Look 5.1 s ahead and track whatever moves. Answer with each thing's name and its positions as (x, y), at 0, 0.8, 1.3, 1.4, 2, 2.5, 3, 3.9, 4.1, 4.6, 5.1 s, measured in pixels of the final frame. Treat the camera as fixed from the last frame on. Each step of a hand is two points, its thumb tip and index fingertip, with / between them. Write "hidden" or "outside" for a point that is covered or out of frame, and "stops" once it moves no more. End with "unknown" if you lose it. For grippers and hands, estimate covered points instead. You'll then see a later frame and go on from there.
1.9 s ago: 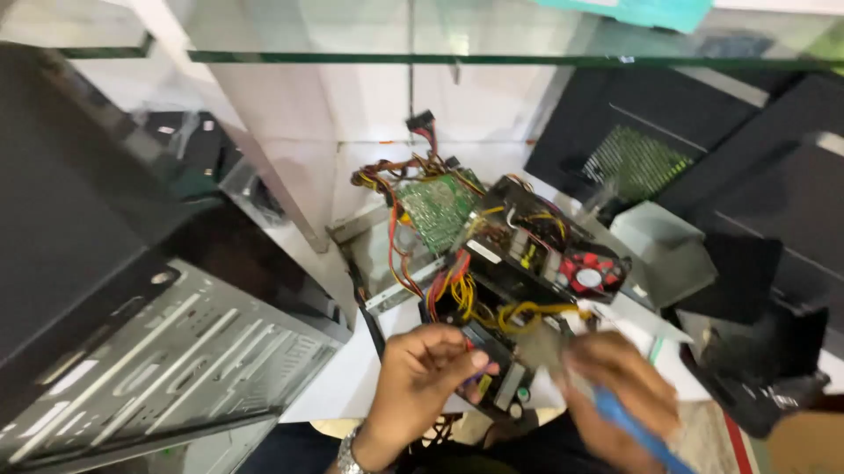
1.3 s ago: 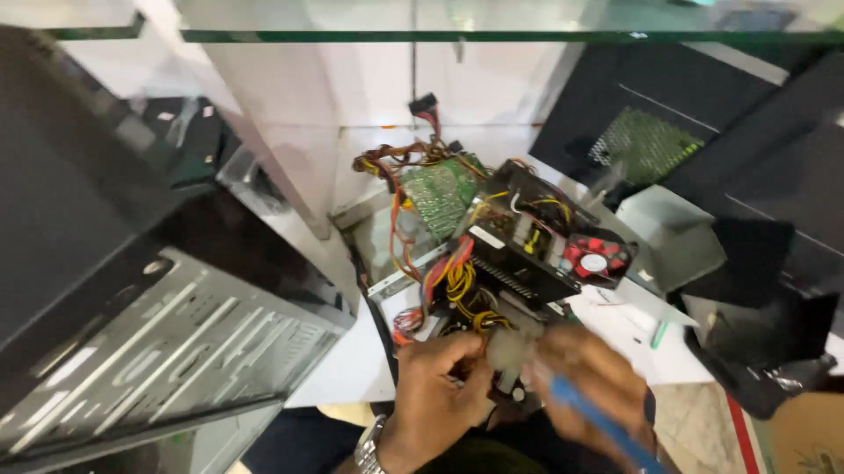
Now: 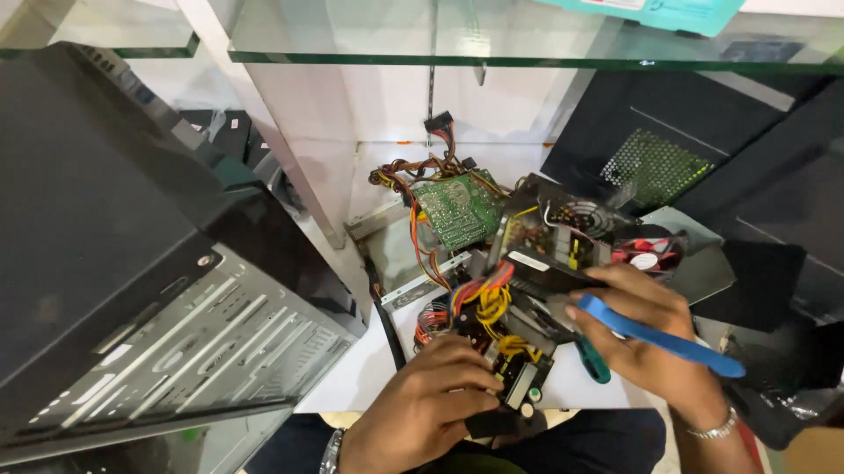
blue-handled brush: (633, 329) (580, 357) (582, 362) (581, 363) (576, 360) (586, 361) (536, 204) (646, 215) (673, 204) (660, 181) (652, 171)
open black power supply with white label: (559, 244) (551, 267) (556, 270) (557, 271) (555, 267) (556, 269) (561, 278) stops
red and black cooling fan: (646, 254) (643, 279) (649, 280) (650, 281) (649, 282) (648, 280) (644, 280) stops
red and yellow wires with black connectors: hidden hidden (409, 205) (406, 204) (414, 183) (481, 204) (490, 230) (555, 234) (567, 222) (574, 220) (525, 132)
thick multicolored cable bundle with wide connector: (446, 309) (455, 310) (437, 314) (431, 313) (464, 324) stops
left hand: (487, 402)/(499, 406) (388, 333)/(433, 259) (426, 233)/(390, 190) (424, 238)/(388, 191) (387, 187)/(400, 173) (453, 224)/(460, 211) (467, 268)/(481, 255) (515, 238)/(519, 214) (544, 218)/(547, 191) (604, 170)/(617, 178) (590, 115)/(573, 136)
right hand: (574, 311)/(573, 301) (558, 338)/(557, 332) (560, 347)/(557, 338) (560, 348)/(554, 336) (558, 348)/(554, 332) (552, 345)/(553, 335) (548, 213)/(558, 174) (618, 164)/(609, 130) (638, 145)/(621, 131) (632, 171)/(622, 154) (647, 196)/(648, 186)

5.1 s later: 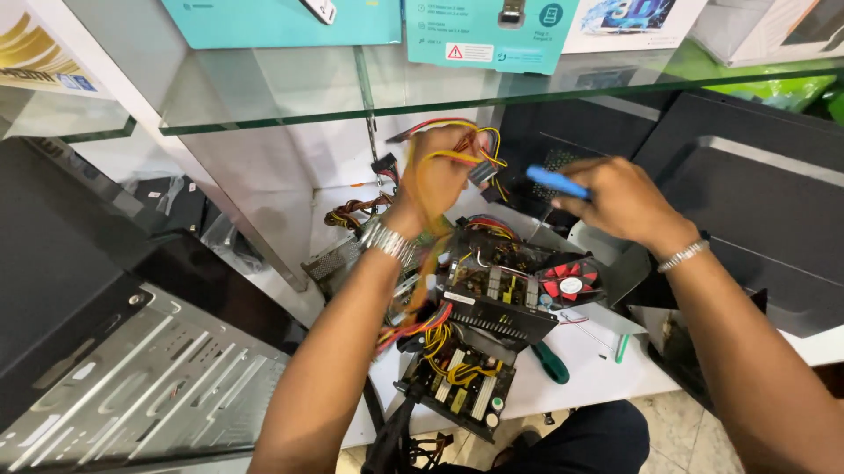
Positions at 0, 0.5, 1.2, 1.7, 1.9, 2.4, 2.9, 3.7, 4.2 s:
blue-handled brush: (557, 183) (582, 276) (562, 382) (540, 397) (509, 413) (514, 424) (663, 406) (608, 356) (569, 382)
red and yellow wires with black connectors: (442, 165) (429, 262) (449, 346) (458, 341) (446, 338) (442, 348) (524, 374) (449, 370) (438, 374)
left hand: (493, 143)/(482, 162) (457, 241)/(481, 239) (465, 349)/(473, 342) (468, 354)/(475, 325) (462, 349)/(485, 327) (467, 360)/(488, 319) (430, 381)/(458, 352) (458, 371)/(451, 381) (455, 363)/(445, 382)
right hand: (557, 205)/(557, 197) (539, 284)/(547, 230) (515, 372)/(506, 347) (501, 362)/(506, 334) (490, 363)/(490, 333) (475, 382)/(481, 352) (629, 364)/(587, 337) (609, 345)/(550, 317) (510, 382)/(509, 343)

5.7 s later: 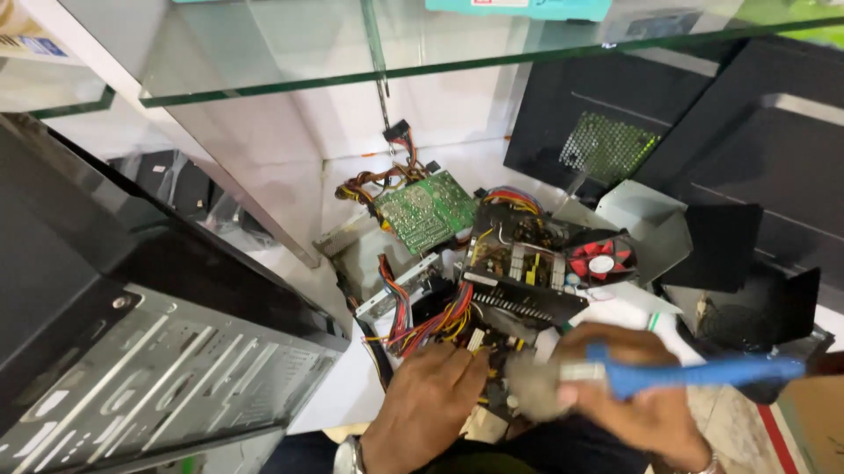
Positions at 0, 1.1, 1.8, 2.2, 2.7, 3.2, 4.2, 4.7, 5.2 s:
blue-handled brush: (642, 378) (621, 402) (622, 375) (614, 372) (609, 372) (608, 377) (582, 380) (574, 383) (590, 393)
red and yellow wires with black connectors: (472, 375) (451, 395) (454, 408) (468, 403) (461, 405) (451, 410) (450, 397) (448, 396) (418, 422)
left hand: (480, 364)/(485, 354) (462, 357)/(442, 402) (485, 392)/(452, 424) (480, 373)/(474, 382) (477, 368)/(485, 350) (466, 371)/(484, 353) (461, 351)/(466, 341) (453, 343)/(461, 333) (458, 360)/(463, 390)
right hand: (548, 370)/(553, 352) (532, 377)/(535, 351) (530, 372)/(531, 350) (541, 375)/(542, 363) (537, 377)/(538, 362) (541, 387)/(540, 373) (519, 381)/(523, 368) (511, 378)/(510, 359) (519, 395)/(514, 365)

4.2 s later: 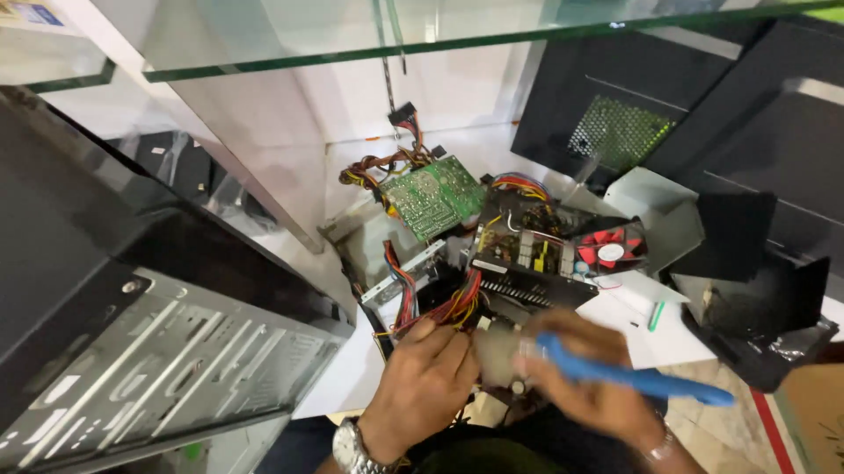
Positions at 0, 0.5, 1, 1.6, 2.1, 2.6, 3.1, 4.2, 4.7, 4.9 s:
blue-handled brush: (596, 373) (588, 376) (605, 386) (593, 355) (623, 396) (604, 377) (555, 330) (541, 212) (519, 216) (529, 216)
red and yellow wires with black connectors: (462, 388) (459, 387) (429, 413) (425, 407) (455, 406) stops
left hand: (472, 342)/(477, 333) (464, 335)/(472, 325) (470, 351)/(474, 382) (464, 353)/(455, 400) (505, 375)/(470, 315) (494, 284)/(494, 269) (496, 288)/(489, 277) (494, 282)/(482, 263) (493, 274)/(483, 256) (493, 274)/(483, 257)
right hand: (532, 374)/(535, 360) (524, 370)/(522, 351) (533, 387)/(527, 357) (524, 345)/(526, 334) (558, 370)/(566, 348) (537, 335)/(544, 323) (515, 299)/(516, 285) (522, 217)/(523, 210) (507, 228)/(502, 220) (528, 230)/(526, 220)

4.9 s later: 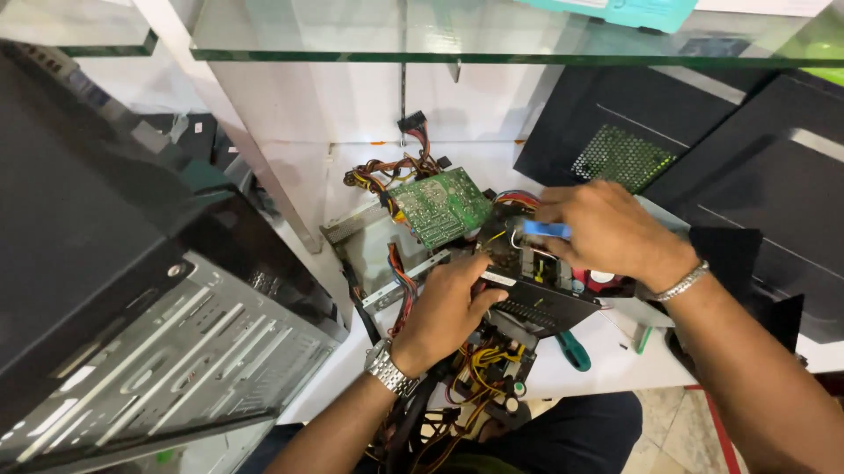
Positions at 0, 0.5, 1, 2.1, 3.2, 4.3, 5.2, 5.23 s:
blue-handled brush: (541, 230) (544, 245) (540, 240) (566, 243) (674, 230) (645, 265) (637, 381) (630, 377)
left hand: (500, 286)/(491, 268) (502, 285)/(493, 273) (506, 283)/(495, 276) (503, 283)/(489, 281) (509, 296)/(506, 261) (511, 298)/(509, 256) (522, 260)/(493, 277) (522, 259)/(492, 276)
right hand: (538, 245)/(536, 234) (538, 248)/(535, 240) (533, 247)/(534, 242) (574, 260)/(563, 246) (649, 229)/(649, 212) (639, 256)/(651, 250) (621, 355)/(632, 334) (617, 355)/(625, 331)

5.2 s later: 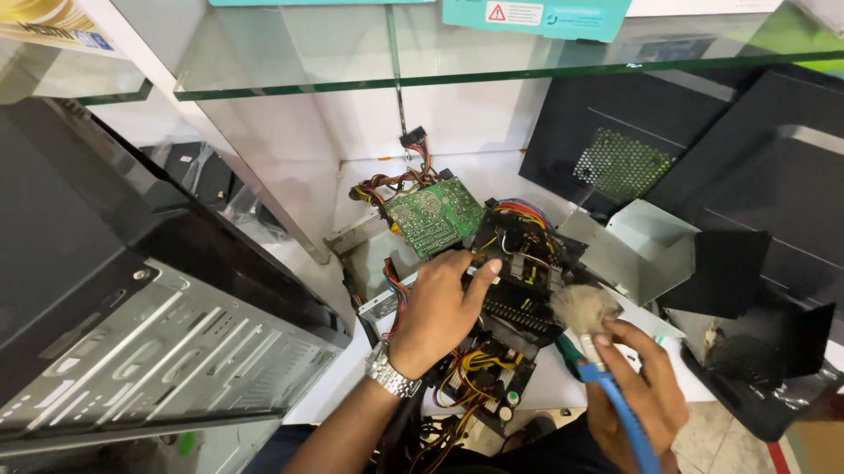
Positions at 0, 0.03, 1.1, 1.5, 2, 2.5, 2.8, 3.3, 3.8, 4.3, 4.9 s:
blue-handled brush: (603, 382) (596, 378) (574, 360) (574, 360) (568, 362) (563, 363) (604, 387) (579, 402) (603, 407) (575, 436) (524, 395)
green circuit board: (435, 216) (435, 216) (440, 209) (428, 178) (445, 174) (438, 181) stops
thick multicolored cable bundle with wide connector: (400, 300) (400, 300) (400, 300) (400, 300) (400, 300) (418, 315) (413, 282) (422, 353) (452, 361) (427, 358) (382, 343)
left hand: (496, 263)/(474, 281) (496, 262)/(473, 280) (419, 206)/(399, 206) (399, 181)/(396, 189) (427, 176)/(425, 181) (417, 264)/(409, 253) (410, 272)/(394, 232) (486, 401)/(492, 382) (483, 416)/(474, 413) (460, 382)/(470, 401) (364, 368)/(396, 323)
right hand: (589, 356)/(598, 334) (586, 355)/(592, 331) (561, 338)/(556, 312) (561, 340)/(556, 312) (557, 340)/(551, 314) (547, 347)/(547, 319) (578, 371)/(600, 343) (527, 405)/(538, 407) (546, 386)/(584, 407) (499, 422)/(537, 429) (472, 395)/(469, 370)

